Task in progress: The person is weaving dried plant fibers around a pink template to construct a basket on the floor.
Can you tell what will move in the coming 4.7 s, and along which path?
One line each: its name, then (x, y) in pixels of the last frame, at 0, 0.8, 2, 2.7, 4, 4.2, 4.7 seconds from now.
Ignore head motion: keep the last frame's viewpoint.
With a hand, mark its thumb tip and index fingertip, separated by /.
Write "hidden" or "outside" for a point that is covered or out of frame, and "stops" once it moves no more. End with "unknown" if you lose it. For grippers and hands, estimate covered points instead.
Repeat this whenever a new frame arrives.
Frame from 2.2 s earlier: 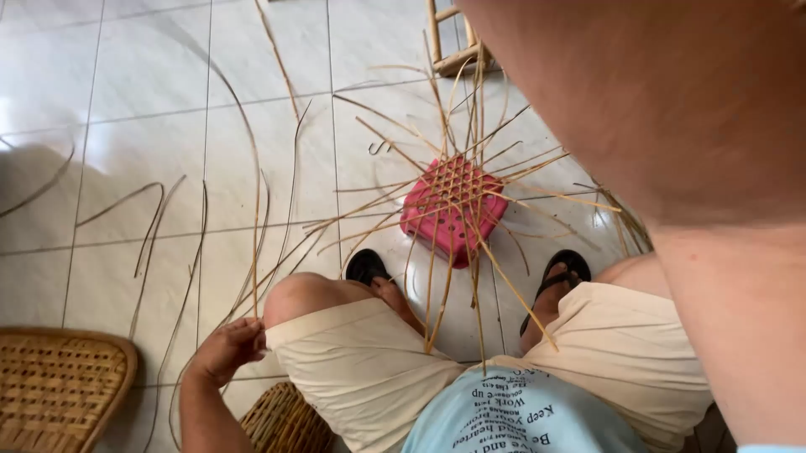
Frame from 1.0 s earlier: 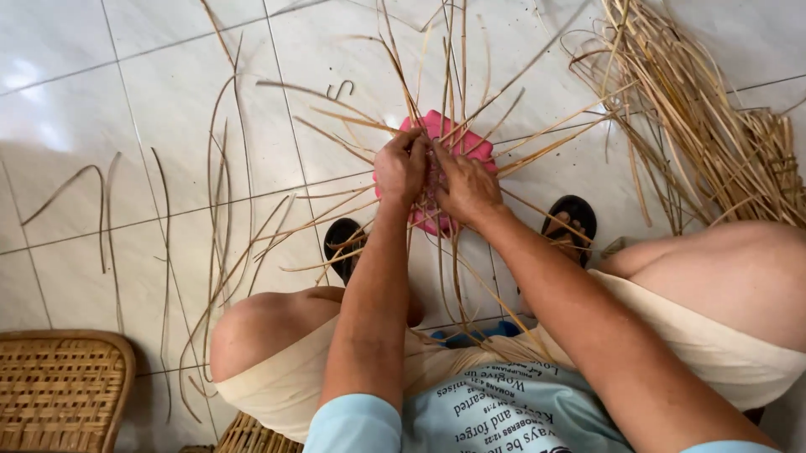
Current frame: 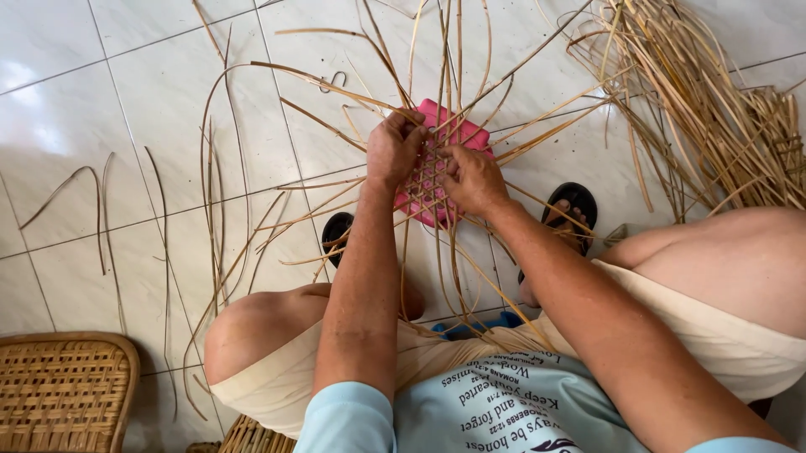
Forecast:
woven rattan lattice basket base: (432, 170) (434, 168) (435, 168) (437, 170) (441, 173) (434, 187) (422, 185)
long thin rattan strand: (239, 65) (263, 71) (262, 74) (266, 79) (323, 84) (332, 85) (329, 26)
left hand: (425, 132)/(426, 121) (427, 147)/(421, 126) (439, 156)/(426, 111) (433, 158)/(432, 131) (427, 174)/(434, 129) (425, 172)/(429, 140) (396, 105)/(391, 62)
right hand: (442, 180)/(441, 154) (445, 156)/(448, 154) (447, 150)/(450, 147) (448, 149)/(459, 146) unknown

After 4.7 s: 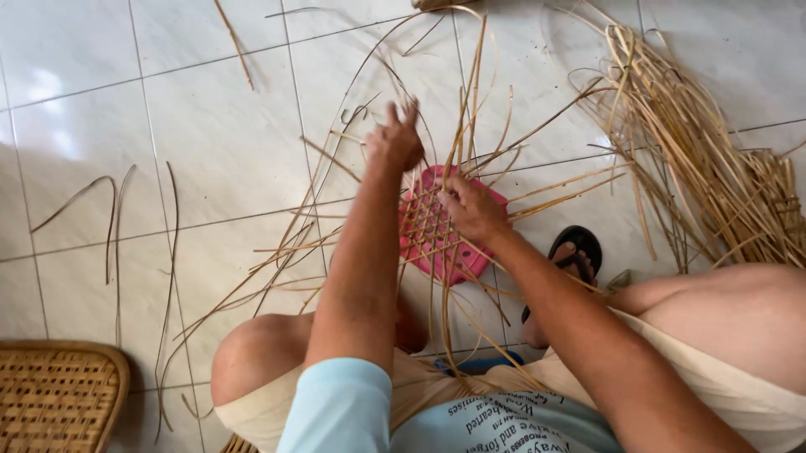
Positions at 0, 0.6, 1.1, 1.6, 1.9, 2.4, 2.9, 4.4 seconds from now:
long thin rattan strand: (359, 69) (343, 107) (336, 119) (325, 138) (321, 133) (326, 131) (336, 128) (329, 140)
left hand: (414, 143)/(412, 104) (433, 205)/(427, 165) (433, 235)/(427, 168) (439, 220)/(438, 171) (437, 216)/(429, 154) (436, 205)/(397, 148) (434, 196)/(427, 181) (441, 202)/(437, 193)
right hand: (438, 198)/(443, 199) (460, 176)/(465, 177) (464, 178)/(474, 169) (459, 167)/(457, 162) (453, 174)/(456, 166) (457, 175)/(459, 169) (460, 174)/(465, 168) (454, 183)/(453, 176)

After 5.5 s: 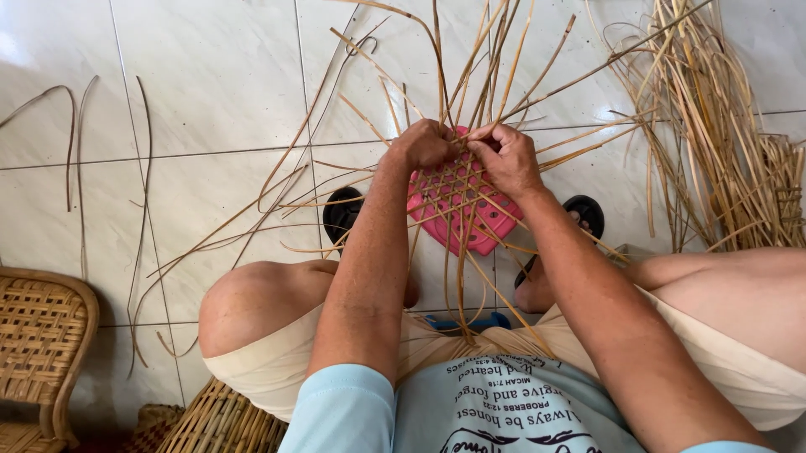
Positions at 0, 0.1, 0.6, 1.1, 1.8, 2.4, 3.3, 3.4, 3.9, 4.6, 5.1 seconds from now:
woven rattan lattice basket base: (450, 180) (449, 180) (450, 186) (453, 188) (454, 192) (456, 195) (454, 199) (454, 197) (454, 199) (452, 195) (458, 202)
long thin rattan strand: (327, 76) (327, 76) (327, 74) (325, 75) (325, 77) (324, 80) (319, 93) (321, 91) (325, 90) (324, 86) (342, 77)
left hand: (456, 155)/(454, 156) (457, 157)/(454, 158) (463, 163)/(453, 164) (466, 162)/(454, 165) (463, 165)/(451, 168) (467, 167)/(457, 168) (466, 173)/(454, 176) (466, 173)/(455, 177) (469, 172)/(458, 173) (438, 155)/(442, 114) (477, 159)/(475, 148)
right hand: (466, 142)/(468, 136) (465, 144)/(466, 138) (465, 153)/(464, 151) (466, 156)/(464, 152) (468, 162)/(469, 161) (470, 162)/(476, 162) (468, 164)/(466, 165) (468, 166)/(467, 166) (470, 176)/(468, 171) (469, 164)/(477, 165) (473, 167)/(477, 163)

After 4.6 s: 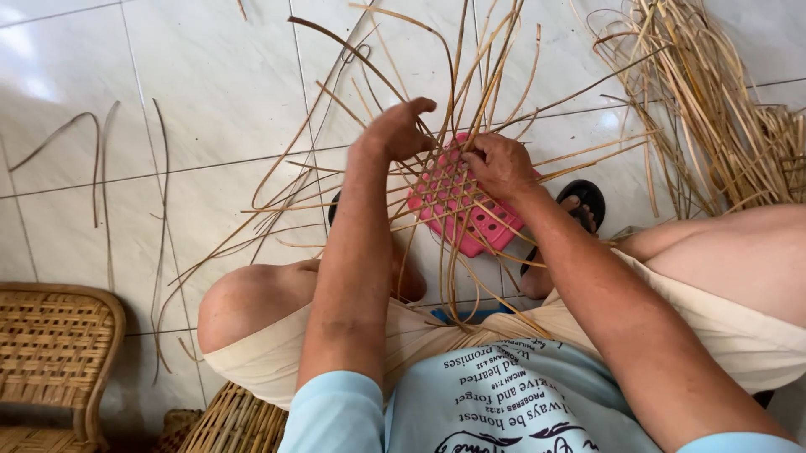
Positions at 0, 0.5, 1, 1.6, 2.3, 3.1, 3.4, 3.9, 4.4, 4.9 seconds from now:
woven rattan lattice basket base: (448, 186) (455, 193) (452, 183) (449, 178) (452, 162) (450, 164) (456, 168) stops
long thin rattan strand: (321, 92) (336, 82) (326, 88) (326, 89) (326, 79) (337, 94) (343, 86) (351, 78) (353, 83) (354, 90)
left hand: (431, 149)/(433, 110) (469, 150)/(467, 140) (455, 144)/(453, 135) (451, 139)/(446, 133) (445, 128)/(439, 123) (458, 122)/(449, 114) (464, 126)/(461, 117) (462, 134)/(458, 124) stops
right hand: (462, 155)/(471, 156) (466, 158)/(471, 155) (467, 162)/(464, 149) (464, 150)/(463, 142) (458, 152)/(483, 115) (465, 145)/(473, 145) (463, 142)/(470, 145) (464, 144)/(470, 147) (468, 135)/(472, 142) (467, 142)/(470, 143)

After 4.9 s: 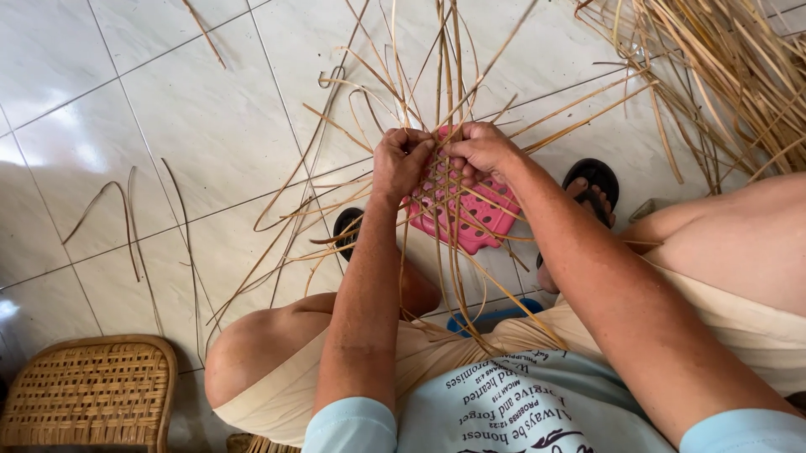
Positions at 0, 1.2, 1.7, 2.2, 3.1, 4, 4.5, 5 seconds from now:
long thin rattan strand: (319, 122) (313, 122) (300, 125) (295, 132) (289, 131) (285, 124) (294, 124) (293, 121)
left hand: (431, 143)/(427, 135) (433, 143)/(430, 134) (433, 150)/(432, 139) (434, 157)/(422, 133) (438, 143)/(438, 131) (439, 139)/(446, 133) (438, 128)/(442, 108) (448, 130)/(451, 120)
right hand: (443, 149)/(447, 149) (444, 148)/(448, 151) (445, 154)/(451, 155) (450, 157)/(452, 127) (452, 163)/(449, 133) (448, 155)/(444, 145) (441, 151)/(447, 141) (446, 150)/(451, 142)

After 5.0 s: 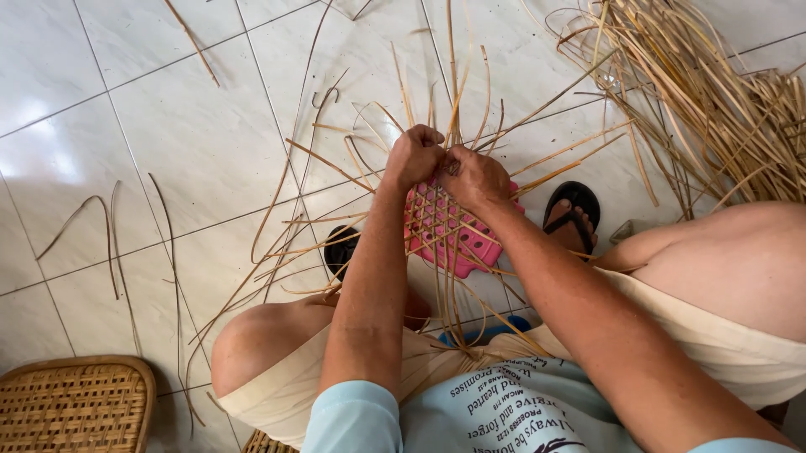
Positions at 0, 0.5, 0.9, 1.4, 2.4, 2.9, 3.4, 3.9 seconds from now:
long thin rattan strand: (292, 142) (289, 147) (288, 125) (287, 139) (278, 157) (273, 150) (275, 169) (245, 187)
left hand: (442, 155)/(445, 145) (438, 163)/(440, 148) (441, 151)/(449, 139) (448, 155)/(450, 145) (432, 154)/(428, 152) (431, 160)/(426, 154) (434, 155)/(425, 153) (428, 160)/(420, 163)
right hand: (440, 174)/(445, 166) (438, 170)/(446, 165) (448, 168)/(448, 164) (447, 170)/(449, 161) (439, 177)/(444, 161) (444, 176)/(448, 162) (449, 176)/(438, 140) (445, 173)/(419, 137)

